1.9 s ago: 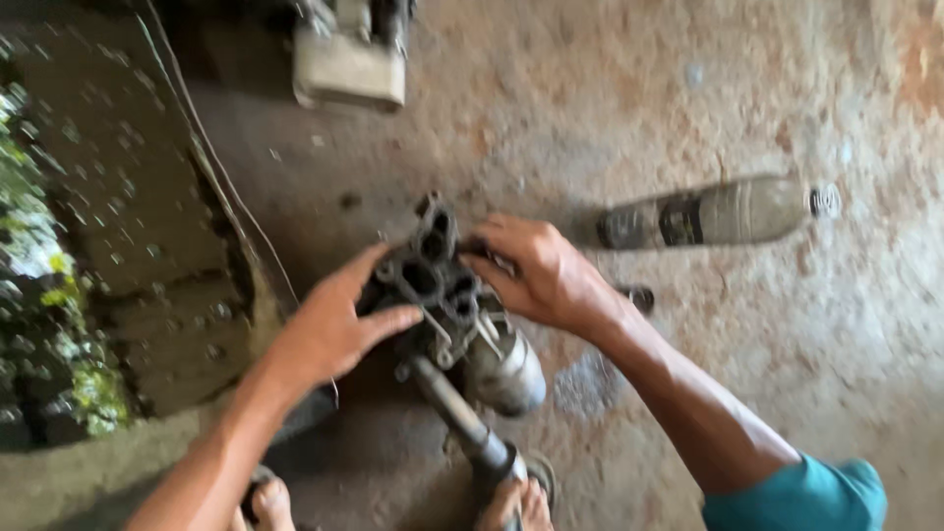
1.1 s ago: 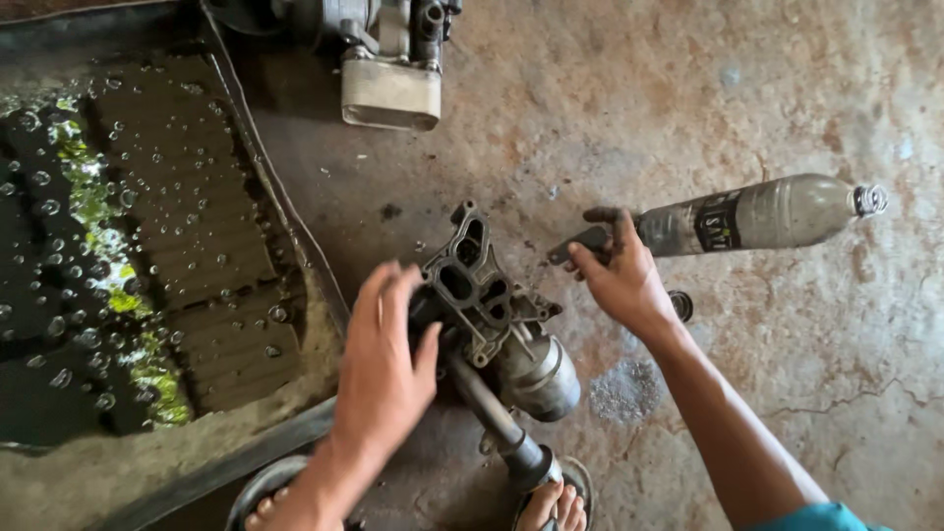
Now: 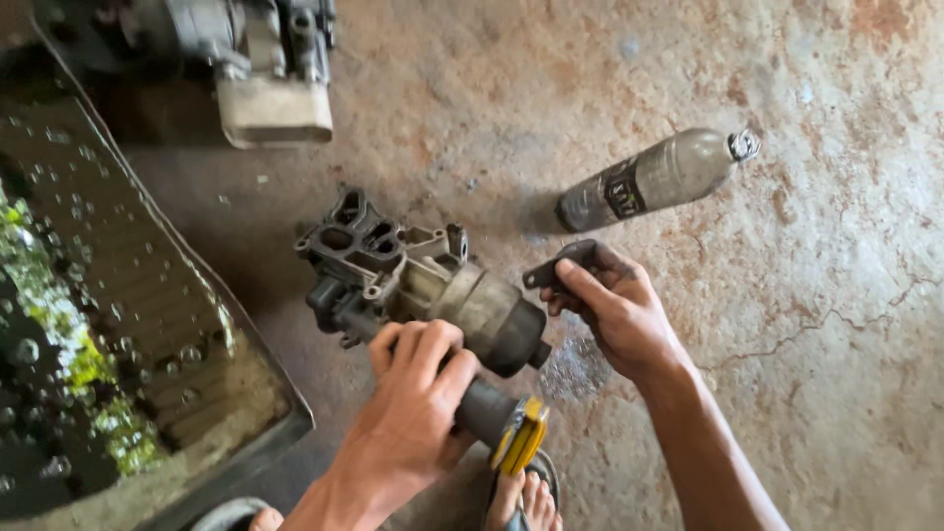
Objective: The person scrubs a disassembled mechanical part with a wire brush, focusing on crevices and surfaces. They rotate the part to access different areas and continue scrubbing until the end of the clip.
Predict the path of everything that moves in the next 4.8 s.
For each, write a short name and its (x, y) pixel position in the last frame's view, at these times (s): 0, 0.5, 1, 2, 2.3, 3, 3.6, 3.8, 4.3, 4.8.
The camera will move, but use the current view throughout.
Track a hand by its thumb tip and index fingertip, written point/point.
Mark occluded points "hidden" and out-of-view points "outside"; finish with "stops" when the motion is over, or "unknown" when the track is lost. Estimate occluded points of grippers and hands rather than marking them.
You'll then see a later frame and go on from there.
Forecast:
metal oil filter housing with yellow cap: (431, 302) (416, 300) (409, 320) (409, 316) (414, 319) (415, 316) (416, 318) (420, 319) (410, 328) (410, 322)
flat black metal scraper: (558, 265) (495, 298) (485, 289) (459, 327) (487, 313) (503, 342) (508, 327) (500, 338) (480, 351) (497, 334)
left hand: (463, 441)/(472, 376) (461, 417)/(468, 373) (450, 427)/(456, 394) (426, 427)/(446, 388) (421, 428)/(444, 391) (414, 424)/(429, 380) (420, 418)/(426, 370) (419, 417)/(426, 377) stops
right hand: (562, 267)/(551, 269) (484, 315)/(498, 306) (485, 293)/(496, 294) (467, 323)/(466, 311) (478, 319)/(476, 312) (483, 359)/(484, 351) (506, 337)/(507, 332) (505, 335)/(504, 332) (470, 344)/(477, 341) (472, 334)/(478, 339)

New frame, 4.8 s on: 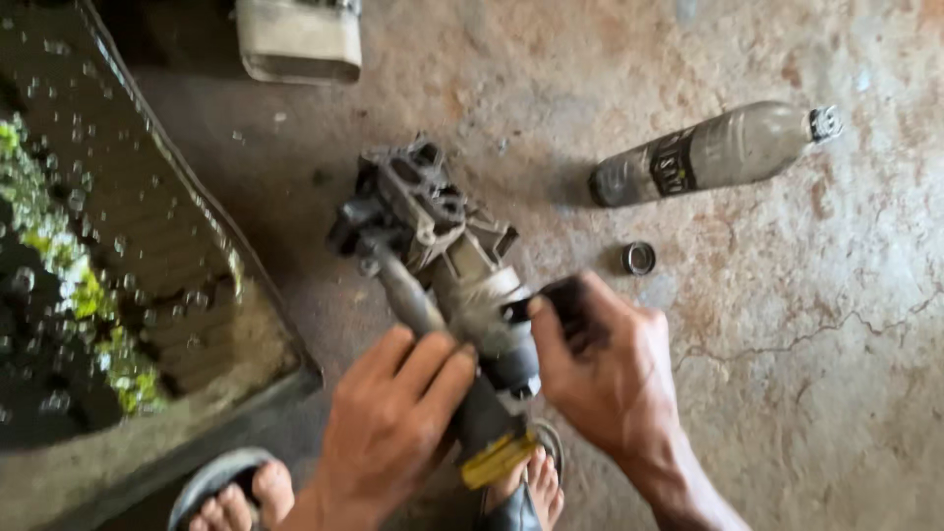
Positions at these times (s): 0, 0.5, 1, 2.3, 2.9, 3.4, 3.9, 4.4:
metal oil filter housing with yellow cap: (450, 280) (449, 260) (323, 184) (313, 197) (309, 203) (308, 202) (305, 203) (299, 199)
flat black metal scraper: (543, 302) (606, 227) (535, 242) (442, 181) (452, 132) (434, 114) (429, 138) (436, 137)
left hand: (449, 384)/(464, 347) (446, 372)/(451, 319) (240, 193)/(205, 185) (228, 154)/(220, 167) (228, 162)/(208, 166) (224, 154)/(207, 165) (219, 158)/(204, 162) (216, 154)/(199, 162)
right hand: (516, 299)/(522, 305) (577, 224)/(572, 233) (546, 245)/(534, 239) (466, 229)/(438, 178) (459, 136)/(454, 142) (424, 127)/(425, 122) (435, 140)/(436, 122) (433, 150)/(429, 146)

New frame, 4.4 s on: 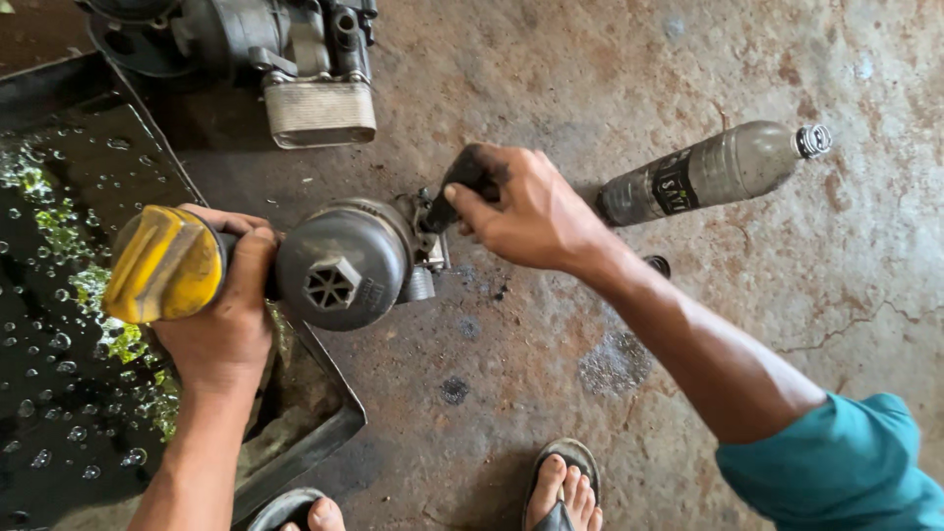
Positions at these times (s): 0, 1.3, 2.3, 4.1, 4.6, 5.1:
metal oil filter housing with yellow cap: (339, 263) (379, 255) (399, 231) (403, 249) (428, 240) (430, 237)
flat black metal scraper: (457, 187) (505, 227) (544, 241) hidden (513, 258) (518, 272)
left hand: (265, 233)/(251, 243) (353, 325)/(308, 210) (348, 297)/(342, 191) (405, 297)/(379, 172) (447, 289)/(433, 172) (442, 284)/(430, 167)
right hand: (455, 203)/(451, 195) (520, 228)/(506, 232) (549, 235)/(539, 248) (512, 304)/(503, 285) (542, 277)/(504, 253) (522, 305)/(496, 278)

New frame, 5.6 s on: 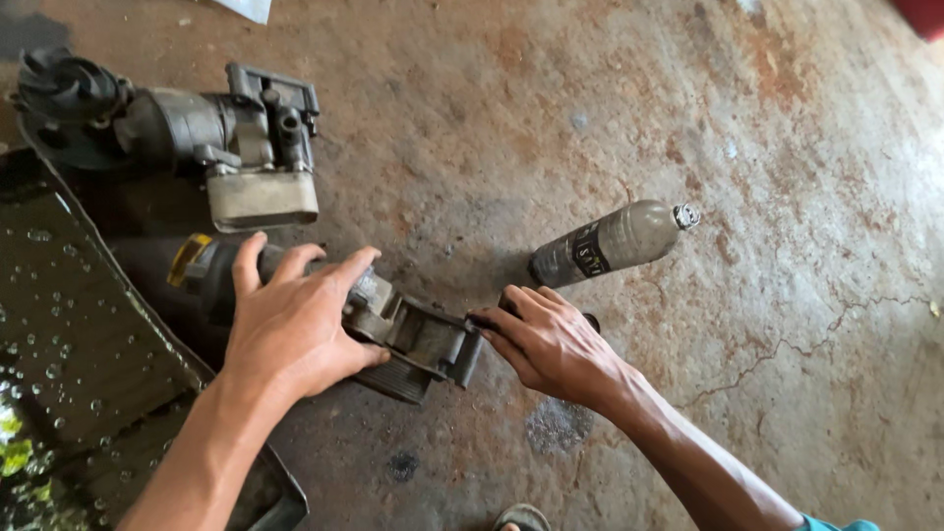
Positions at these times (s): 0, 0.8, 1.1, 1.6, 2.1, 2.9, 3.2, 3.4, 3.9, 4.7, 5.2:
metal oil filter housing with yellow cap: (369, 310) (365, 305) (364, 306) (361, 303) (363, 299) (361, 298) (364, 296) (363, 297) (358, 301) (349, 299) (360, 297)
flat black metal scraper: (494, 314) (460, 301) (452, 300) (433, 281) (441, 295) (491, 285) (475, 322) (482, 317) (506, 300) (500, 304) (496, 283)
left hand: (383, 362)/(371, 248) (380, 360)/(370, 245) (381, 357)/(365, 245) (382, 356)/(365, 242) (386, 356)/(365, 239) (388, 347)/(357, 242) (390, 347)/(356, 244) (388, 350)/(355, 246) (383, 358)/(356, 251) (375, 360)/(347, 254) (387, 352)/(358, 244)
right hand: (494, 341)/(483, 313) (453, 328)/(448, 302) (446, 322)/(446, 298) (426, 310)/(420, 290) (438, 316)/(442, 296) (478, 299)/(483, 303) (470, 324)/(479, 326) (479, 315)/(479, 321) (495, 325)/(489, 325) (498, 318)/(493, 322) (489, 302)/(494, 302)

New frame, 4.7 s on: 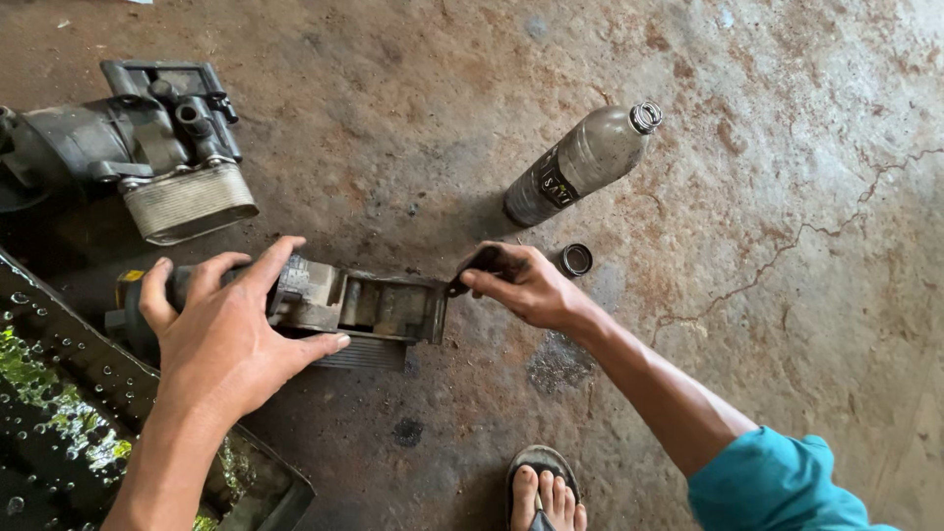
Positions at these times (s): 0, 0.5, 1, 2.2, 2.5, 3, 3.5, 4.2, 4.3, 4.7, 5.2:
metal oil filter housing with yellow cap: (305, 295) (313, 292) (323, 286) (317, 280) (317, 281) (316, 277) (320, 284) (290, 286) (292, 281) (399, 330) (378, 353)
flat black metal scraper: (475, 267) (462, 249) (438, 264) (469, 280) (465, 273) (452, 318) (481, 279) (477, 298) (489, 294) (571, 243) (451, 233)
left hand: (344, 351)/(295, 248) (354, 342)/(300, 236) (360, 322)/(298, 229) (358, 319)/(297, 219) (352, 318)/(298, 220) (355, 320)/(294, 223) (351, 335)/(304, 233) (407, 354)/(416, 259) (412, 330)/(423, 266) (426, 364)/(376, 249) (405, 407)/(336, 237)
right hand: (473, 283)/(471, 287) (455, 271)/(465, 267) (442, 268)/(471, 285) (464, 283)/(460, 282) (459, 287)/(458, 293) (460, 315)/(452, 315) (478, 285)/(471, 281) (476, 309)/(461, 306) (489, 297)/(475, 296) (589, 260)/(567, 243) (457, 280)/(440, 262)

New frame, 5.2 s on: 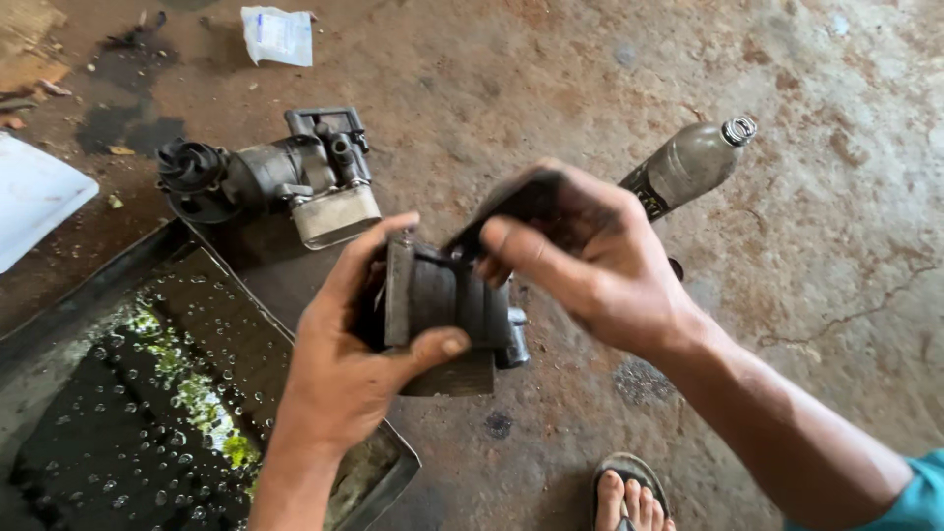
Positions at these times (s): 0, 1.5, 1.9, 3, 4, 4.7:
metal oil filter housing with yellow cap: (443, 310) (459, 315) (441, 305) (433, 282) (460, 297) (468, 310)
flat black metal scraper: (501, 214) (536, 245) (508, 269) (512, 294) (512, 260) (527, 241)
left hand: (460, 348)/(415, 222) (402, 264)/(447, 210) (383, 242)/(438, 199) (369, 204)/(416, 175) (424, 222)/(475, 199) (440, 220)/(484, 203)
right hand: (505, 251)/(493, 239) (520, 282)/(513, 280) (497, 286)/(496, 267) (488, 291)/(484, 287) (492, 277)/(484, 289) (509, 248)/(504, 258)

